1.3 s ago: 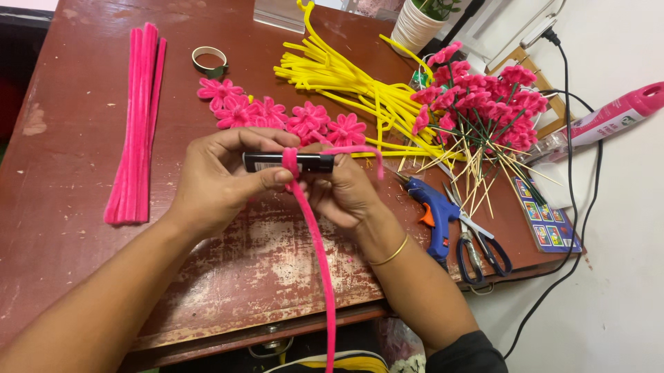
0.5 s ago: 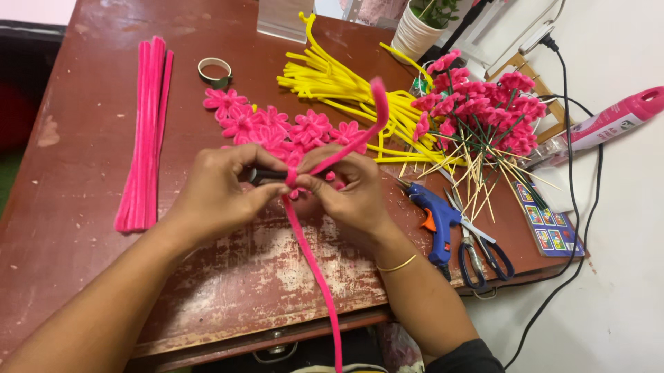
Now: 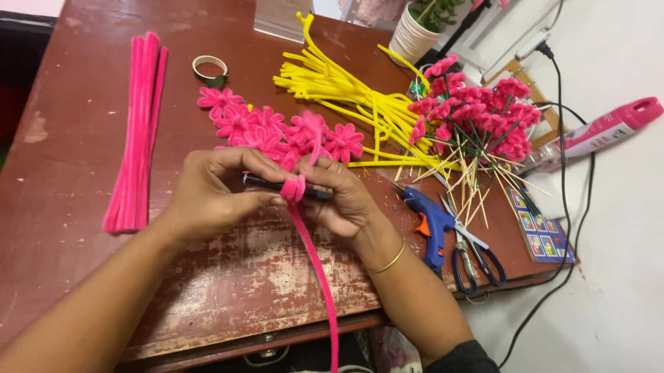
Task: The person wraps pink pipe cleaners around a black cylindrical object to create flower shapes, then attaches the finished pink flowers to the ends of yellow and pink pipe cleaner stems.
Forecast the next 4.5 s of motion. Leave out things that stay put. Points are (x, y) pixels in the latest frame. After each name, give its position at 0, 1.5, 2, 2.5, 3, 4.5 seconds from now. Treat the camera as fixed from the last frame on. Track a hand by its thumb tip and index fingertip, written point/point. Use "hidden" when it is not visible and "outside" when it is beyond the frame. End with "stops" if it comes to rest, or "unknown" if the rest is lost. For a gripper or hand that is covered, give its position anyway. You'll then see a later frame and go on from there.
black lighter: (286, 188) (288, 192) (276, 161) (288, 155) (278, 179) (269, 149)
pink pipe cleaner: (294, 191) (300, 195) (284, 166) (276, 163) (292, 187) (280, 152)
left hand: (283, 202)/(277, 179) (293, 206)/(290, 182) (279, 169)/(262, 155) (279, 175)/(268, 124) (280, 197)/(284, 177) (274, 151)/(267, 142)
right hand: (302, 168)/(300, 172) (310, 163)/(313, 154) (296, 165)/(292, 155) (290, 166)/(300, 162) (289, 183)/(292, 177) (283, 185)/(281, 176)

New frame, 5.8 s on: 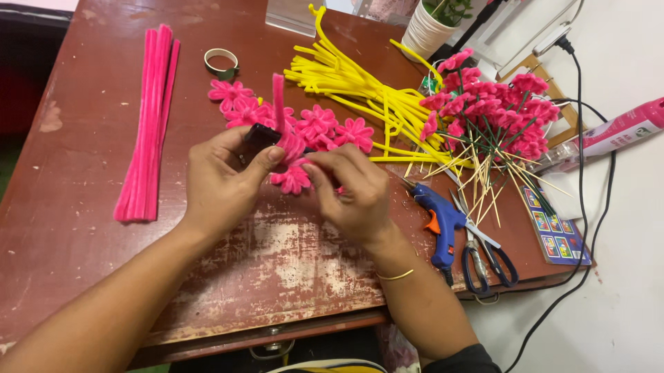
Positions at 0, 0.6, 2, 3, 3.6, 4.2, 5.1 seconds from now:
black lighter: (270, 139) (280, 147) (273, 141) (263, 137) (272, 137) (281, 142) (283, 157)
pink pipe cleaner: (290, 148) (286, 148) (280, 140) (290, 150) (296, 150) (308, 147) (314, 169)
left hand: (282, 146)/(276, 139) (274, 144)/(271, 137) (264, 140)/(262, 136) (277, 142)/(271, 135) (290, 150)/(285, 146) (297, 160)/(295, 142) (302, 175)/(301, 163)
right hand: (303, 163)/(302, 156) (282, 167)/(279, 183) (282, 170)/(282, 171) (309, 155)/(315, 153) (299, 159)/(306, 161) (293, 163)/(301, 165) (299, 186)/(305, 155)

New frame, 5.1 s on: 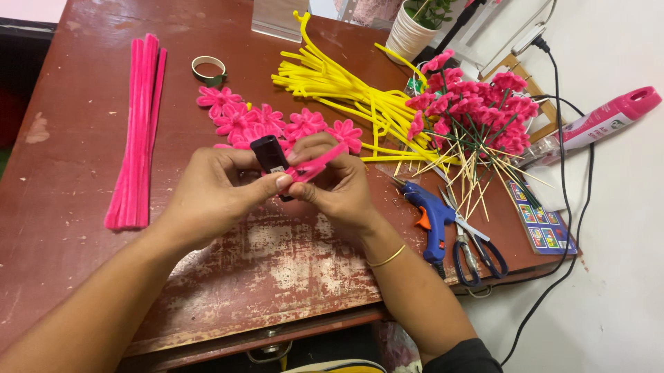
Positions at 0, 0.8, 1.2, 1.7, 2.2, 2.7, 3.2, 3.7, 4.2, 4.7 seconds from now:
black lighter: (272, 160) (288, 167) (293, 149) (294, 173) (262, 142) (273, 160) (284, 160) (292, 151) (302, 166) (376, 126)
pink pipe cleaner: (303, 171) (306, 180) (301, 173) (311, 186) (283, 149) (293, 162) (301, 173) (309, 155) (311, 189) (325, 221)
left hand: (290, 177)/(290, 166) (290, 191)/(287, 181) (301, 192)/(296, 163) (303, 199)/(297, 185) (269, 153)/(257, 142) (283, 165)/(275, 158) (293, 177)/(288, 161) (283, 174)/(291, 173) (288, 193)/(299, 189) (305, 230)/(315, 224)
right hand: (288, 188)/(294, 157) (302, 189)/(309, 175) (307, 174)/(312, 166) (310, 203)/(317, 188) (350, 145)/(349, 124) (306, 171)/(300, 168) (306, 172)/(303, 167) (303, 165)/(301, 174) (305, 161)/(302, 163) (413, 111)/(399, 119)

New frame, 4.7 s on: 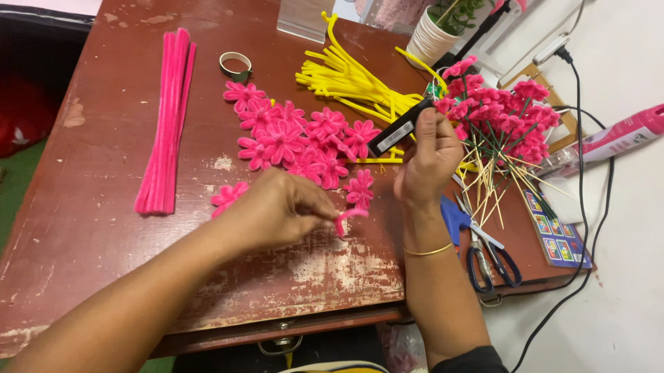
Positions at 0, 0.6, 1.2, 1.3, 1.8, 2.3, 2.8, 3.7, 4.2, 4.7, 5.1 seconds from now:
black lighter: (400, 128) (331, 215) stops
pink pipe cleaner: (344, 219) (313, 138) (317, 168) (314, 170) (316, 183) (314, 172) (308, 157) (322, 156) (319, 157) (328, 164) (312, 168)
left hand: (324, 227)/(335, 221) (292, 159)/(292, 148) (303, 184)/(309, 181) (301, 183)/(307, 180) (306, 192)/(313, 184) (309, 182)/(311, 172) (310, 164)/(305, 147) (316, 162)/(319, 153) (306, 157)/(311, 155) (321, 170)/(321, 165) (324, 177)/(326, 157)
right hand: (436, 116)/(421, 123) (335, 151)/(337, 134) (323, 154)/(327, 145) (322, 164)/(312, 158) (324, 171)/(312, 170) (323, 170)/(325, 143) (296, 180)/(323, 130) (325, 161)/(323, 164) (341, 163)/(339, 166) (338, 168)/(344, 170) (322, 169)/(338, 170)

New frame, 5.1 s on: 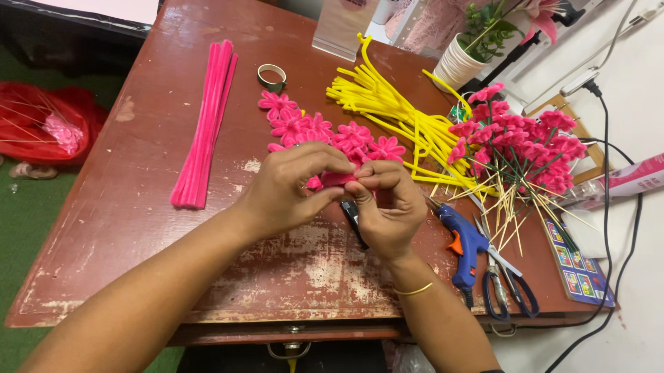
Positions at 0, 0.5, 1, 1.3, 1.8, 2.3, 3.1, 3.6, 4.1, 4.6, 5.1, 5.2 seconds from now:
pink pipe cleaner: (338, 179) (345, 183) (329, 176) (329, 178) (334, 185) (334, 175) (340, 179) (346, 176) (356, 196) (343, 204) stops
left hand: (349, 189)/(353, 169) (344, 188)/(344, 180) (337, 185)/(335, 170) (337, 188)/(336, 171) (328, 180)/(334, 189) (324, 182)/(326, 166) (325, 168)/(338, 179) (345, 187)/(357, 154) (341, 203)/(345, 206) (341, 207)/(339, 214) stops
right hand: (347, 181)/(362, 184) (352, 182)/(358, 186) (343, 184)/(339, 183) (347, 183)/(336, 183) (339, 176)/(335, 187) (341, 185)/(337, 166) (345, 181)/(343, 164) (354, 192)/(360, 180) (345, 193)/(364, 204) (345, 187)/(361, 217) (347, 181)/(363, 217) (347, 180)/(362, 217)

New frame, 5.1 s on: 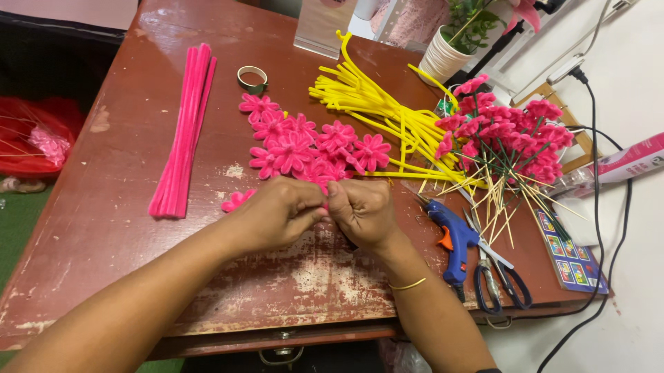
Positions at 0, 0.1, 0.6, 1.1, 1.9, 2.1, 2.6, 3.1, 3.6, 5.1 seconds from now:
pink pipe cleaner: (326, 201) (325, 201) (328, 207) (329, 213) (320, 166) (310, 156) (316, 163) (318, 169) (330, 172) (317, 168)
left hand: (323, 209)/(326, 219) (322, 207)/(326, 218) (332, 212)/(329, 224) (325, 214)/(315, 201) (330, 181)/(325, 169) (325, 171)/(319, 164) (328, 175)/(318, 166) (321, 191)/(315, 161) (322, 175)/(322, 164) (325, 186)/(318, 164)
right hand: (329, 181)/(347, 217) (328, 180)/(346, 216) (333, 178)/(340, 218) (331, 188)/(334, 226) (336, 180)/(346, 178) (314, 194)/(325, 191) (339, 178)/(344, 153) (329, 181)/(334, 162) (321, 182)/(325, 172) (324, 170)/(328, 165)

